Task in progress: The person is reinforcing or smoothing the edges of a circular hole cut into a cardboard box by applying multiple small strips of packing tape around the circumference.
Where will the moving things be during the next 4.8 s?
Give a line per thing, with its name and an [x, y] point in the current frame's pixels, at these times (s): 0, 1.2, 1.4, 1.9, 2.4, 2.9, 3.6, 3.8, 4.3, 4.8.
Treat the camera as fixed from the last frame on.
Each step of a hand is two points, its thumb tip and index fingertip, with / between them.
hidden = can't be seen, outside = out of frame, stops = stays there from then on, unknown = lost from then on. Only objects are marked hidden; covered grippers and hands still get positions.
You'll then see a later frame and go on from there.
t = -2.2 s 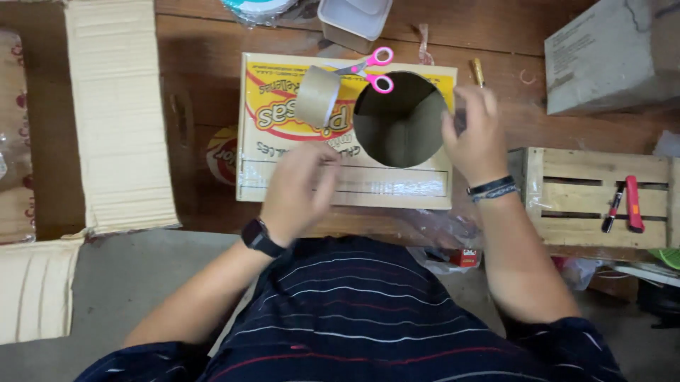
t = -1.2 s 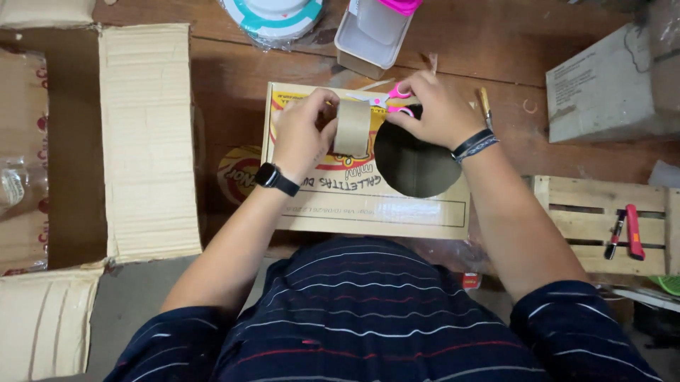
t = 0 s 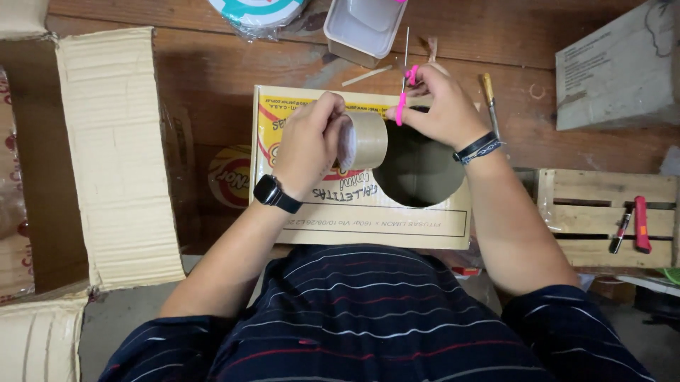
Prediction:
roll of packing tape: [363, 141] [363, 251] [364, 262] [357, 271] [352, 263] [352, 272] [362, 264] [360, 271] [356, 274] [354, 267]
pink-handled scissors: [405, 87] [410, 149] [404, 159] [376, 193] [374, 192] [359, 207] [445, 184] [439, 194] [404, 193] [404, 189]
left hand: [340, 117]/[338, 117] [351, 214]/[344, 205] [345, 225]/[342, 220] [343, 231]/[354, 230] [340, 223]/[348, 214] [362, 208]/[359, 200] [337, 190]/[364, 195] [342, 197]/[366, 199] [344, 198]/[368, 200] [342, 191]/[367, 195]
right hand: [386, 115]/[407, 89] [379, 183]/[393, 131] [377, 189]/[391, 144] [387, 205]/[383, 176] [387, 202]/[384, 176] [378, 210]/[375, 186] [464, 221]/[468, 181] [460, 224]/[479, 213] [433, 222]/[454, 202] [434, 202]/[471, 193]

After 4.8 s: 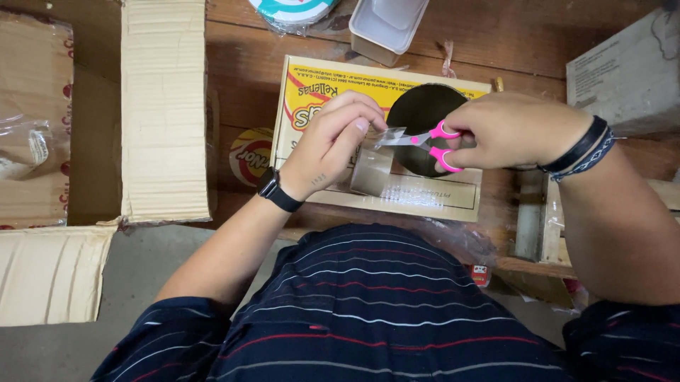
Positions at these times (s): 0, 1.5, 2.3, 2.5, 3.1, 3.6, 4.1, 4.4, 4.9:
roll of packing tape: [371, 171] [382, 151] [336, 129] [314, 134] [292, 135] [289, 138] [302, 139] stops
pink-handled scissors: [418, 140] [412, 141] [387, 92] [372, 98] stops
small strip of clear tape: [390, 134] [343, 70] [275, 71] [257, 84] [218, 114] [222, 121] [273, 173] [324, 180] [465, 157]
left hand: [362, 120]/[384, 131] [383, 163]/[343, 72] [340, 147]/[274, 76] [318, 152]/[245, 85] [288, 154]/[213, 119] [264, 160]/[216, 121] [255, 211]/[271, 171] [295, 218]/[317, 177] [392, 174]/[402, 148]
right hand: [445, 156]/[480, 145] [429, 171]/[428, 139] [402, 123]/[407, 83] [381, 133]/[386, 80] [307, 158]/[274, 111] [294, 150]/[269, 124] [281, 171]/[274, 134] [329, 181]/[333, 173] [475, 139]/[482, 133]

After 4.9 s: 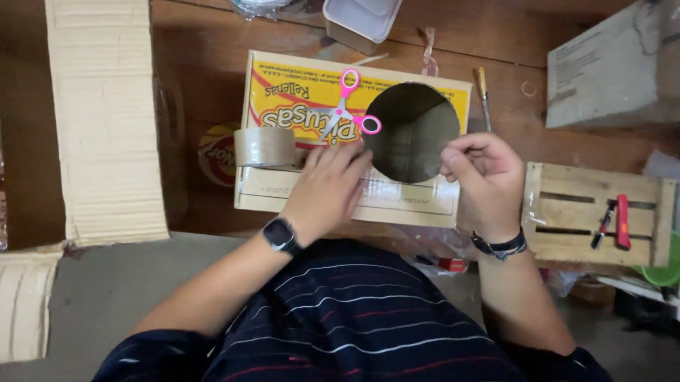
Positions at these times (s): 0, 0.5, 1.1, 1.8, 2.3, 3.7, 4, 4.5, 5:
small strip of clear tape: [436, 169] [431, 149] [424, 135] [377, 99] [387, 97] [372, 94] [376, 88] [371, 95] [376, 86]
left hand: [361, 185]/[371, 157] [368, 118]/[360, 94] [376, 97]/[347, 70] [365, 119]/[351, 77] [370, 102]/[356, 61] [367, 113]/[368, 95] [364, 117]/[366, 97] [365, 131]/[354, 96] [376, 91]/[366, 95]
right hand: [446, 151]/[453, 144] [438, 140]/[442, 131] [433, 131]/[436, 125] [384, 89]/[387, 91] [401, 79]/[403, 89] [376, 86]/[382, 92] [385, 72]/[393, 101] [372, 101]/[386, 118] [376, 89]/[375, 85]

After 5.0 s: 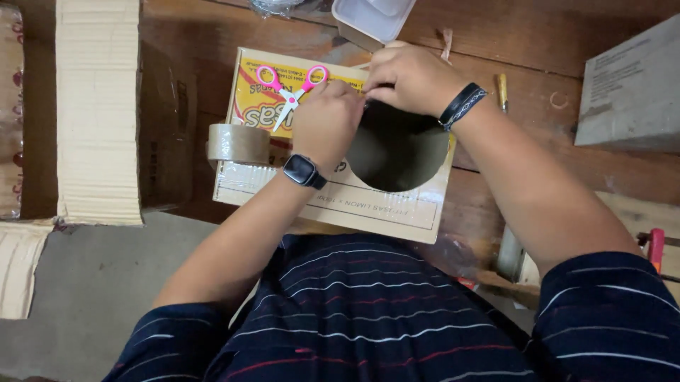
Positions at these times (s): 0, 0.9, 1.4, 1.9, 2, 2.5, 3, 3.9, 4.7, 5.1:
left hand: [363, 98]/[355, 102] [350, 85]/[351, 89] [347, 158]/[348, 127] [349, 195]/[345, 167] [348, 196]/[345, 175] [344, 238]/[349, 179] [344, 234]/[342, 185] [351, 237]/[335, 192] [364, 244]/[331, 209] [368, 235]/[329, 208]
right hand: [365, 95]/[365, 92] [376, 74]/[378, 85] [372, 99]/[374, 83] [350, 119]/[374, 88] [365, 118]/[379, 118] [366, 91]/[367, 105] [353, 130]/[351, 146] [360, 193]/[369, 186] [442, 170]/[450, 162] [392, 202]/[406, 200]

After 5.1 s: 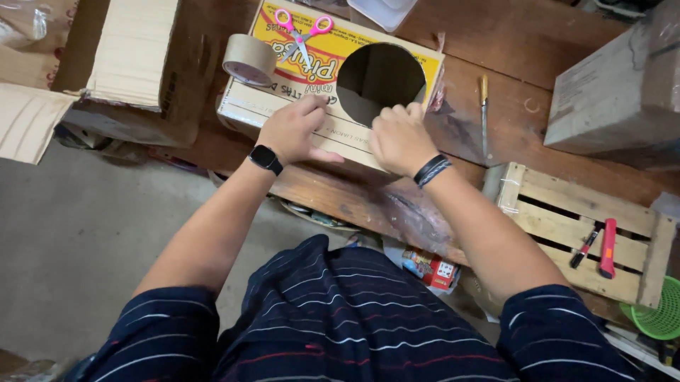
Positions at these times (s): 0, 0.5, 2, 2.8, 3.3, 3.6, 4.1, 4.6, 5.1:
roll of packing tape: [250, 59] [250, 59] [250, 59] [250, 59] [250, 59] [250, 59] [250, 59] [245, 60] [288, 47]
left hand: [344, 159]/[315, 129] [343, 159]/[316, 130] [324, 155]/[317, 110] [329, 158]/[314, 119] [337, 156]/[315, 120] [337, 156]/[316, 117] [335, 153]/[315, 120] [225, 91]/[207, 71] [220, 71]/[209, 41]
right hand: [370, 137]/[382, 140] [331, 109]/[341, 125] [351, 126]/[362, 134] [397, 120]/[424, 86] [411, 114]/[418, 72] [402, 103]/[423, 84] [385, 106]/[397, 105] [230, 70]/[231, 32] [274, 49]/[281, 17]

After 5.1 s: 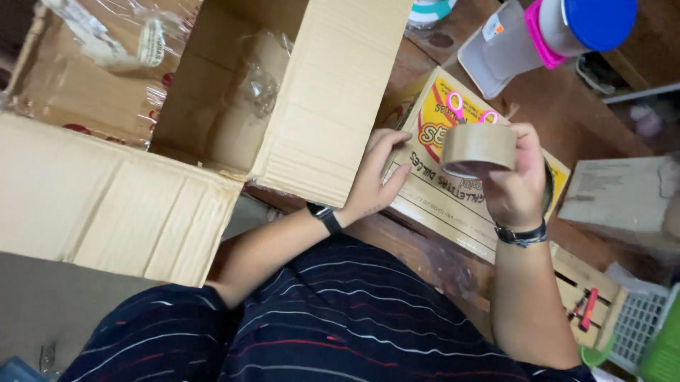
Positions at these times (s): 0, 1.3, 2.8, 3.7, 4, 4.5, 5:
roll of packing tape: [478, 151] [593, 290] [534, 259] [452, 211] [447, 208] [474, 215] [464, 196]
pink-handled scissors: [469, 118] [469, 118] [469, 118] [469, 118] [469, 118] [473, 129] [477, 140]
left hand: [408, 165]/[412, 133] [549, 276]/[557, 262] [544, 260]/[539, 266] [498, 167]/[492, 162] [501, 145]/[502, 142] [527, 170]/[518, 171] [522, 154]/[514, 150]
right hand: [491, 169]/[508, 138] [619, 320]/[633, 302] [548, 290]/[562, 274] [464, 216]/[465, 222] [457, 203]/[475, 229] [495, 142]/[480, 123] [487, 141]/[474, 129]

